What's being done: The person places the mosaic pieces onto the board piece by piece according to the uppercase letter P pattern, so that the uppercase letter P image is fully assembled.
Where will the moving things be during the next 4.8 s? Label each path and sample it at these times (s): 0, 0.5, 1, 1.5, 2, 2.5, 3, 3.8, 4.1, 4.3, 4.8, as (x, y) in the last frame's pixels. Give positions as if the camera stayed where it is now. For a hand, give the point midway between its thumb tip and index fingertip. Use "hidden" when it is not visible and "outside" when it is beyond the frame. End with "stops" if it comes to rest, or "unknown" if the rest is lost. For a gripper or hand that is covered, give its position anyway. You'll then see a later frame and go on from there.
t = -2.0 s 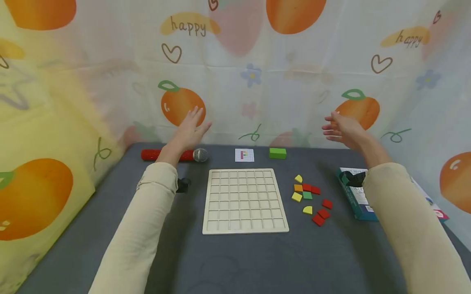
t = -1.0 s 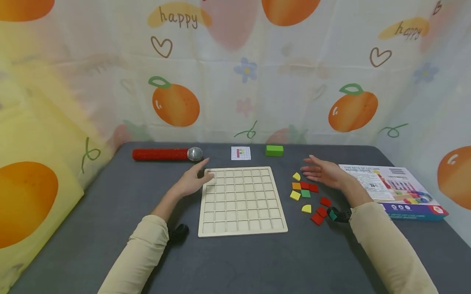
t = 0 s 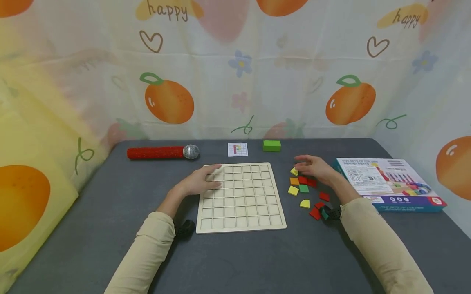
yellow quarter-circle tile: (294, 171) (294, 170) (294, 168) (291, 162) (284, 163) (270, 165) (261, 167) (253, 172) stops
right hand: (290, 163) (288, 166) (287, 166) (286, 162) (278, 163) (265, 164) (256, 166) (248, 171) stops

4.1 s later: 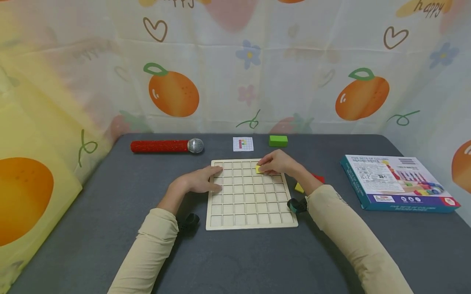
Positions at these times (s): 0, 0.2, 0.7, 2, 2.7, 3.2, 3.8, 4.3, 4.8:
right hand: (254, 167) (253, 168) (252, 169) (253, 161) (270, 158) (274, 163) (278, 171) (284, 175) (290, 182)

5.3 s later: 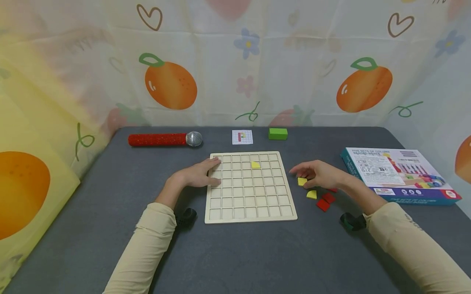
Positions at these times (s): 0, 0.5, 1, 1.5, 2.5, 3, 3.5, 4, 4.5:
yellow square tile: (302, 181) (303, 181) (295, 173) (282, 171) (262, 171) (259, 171) stops
right hand: (292, 180) (291, 177) (289, 173) (277, 169) (259, 168) (256, 170) (256, 167) stops

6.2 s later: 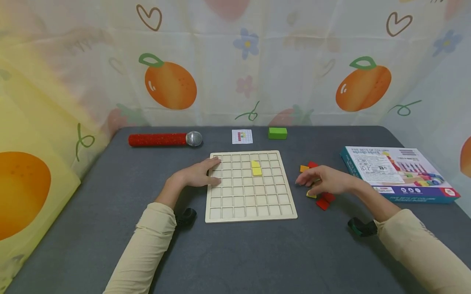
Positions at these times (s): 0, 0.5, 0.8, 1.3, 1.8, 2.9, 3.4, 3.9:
yellow quarter-circle tile: (311, 194) (311, 191) (310, 191) (310, 182) (303, 171) (281, 170) (273, 173) (264, 177)
right hand: (297, 188) (301, 191) (300, 190) (299, 185) (296, 171) (274, 168) (268, 170) (261, 173)

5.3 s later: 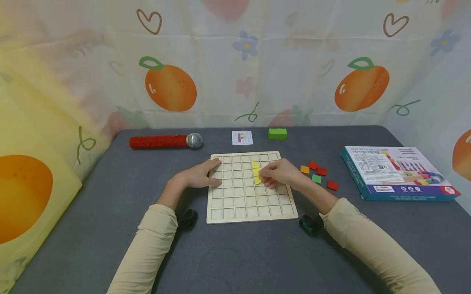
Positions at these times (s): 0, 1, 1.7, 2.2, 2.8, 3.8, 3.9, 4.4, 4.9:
green square tile: (316, 179) (316, 179) (316, 179) (316, 179) (316, 179) (316, 180) (317, 179) (314, 175) (300, 171)
right hand: (255, 175) (276, 160) (298, 157) (304, 161) (307, 169) (308, 177) (307, 177) (308, 173) (295, 168)

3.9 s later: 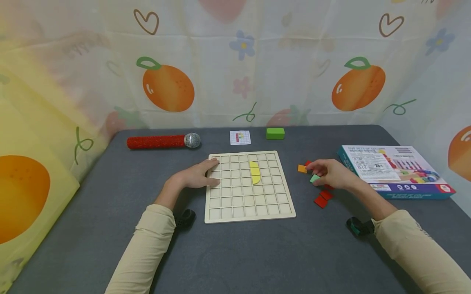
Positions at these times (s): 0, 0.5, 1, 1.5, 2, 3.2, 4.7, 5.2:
green square tile: (314, 178) (312, 174) (297, 170) (283, 169) (270, 172) (251, 177) (247, 181) (247, 181)
right hand: (305, 176) (306, 172) (293, 167) (279, 167) (268, 169) (248, 175) (244, 172) (265, 157)

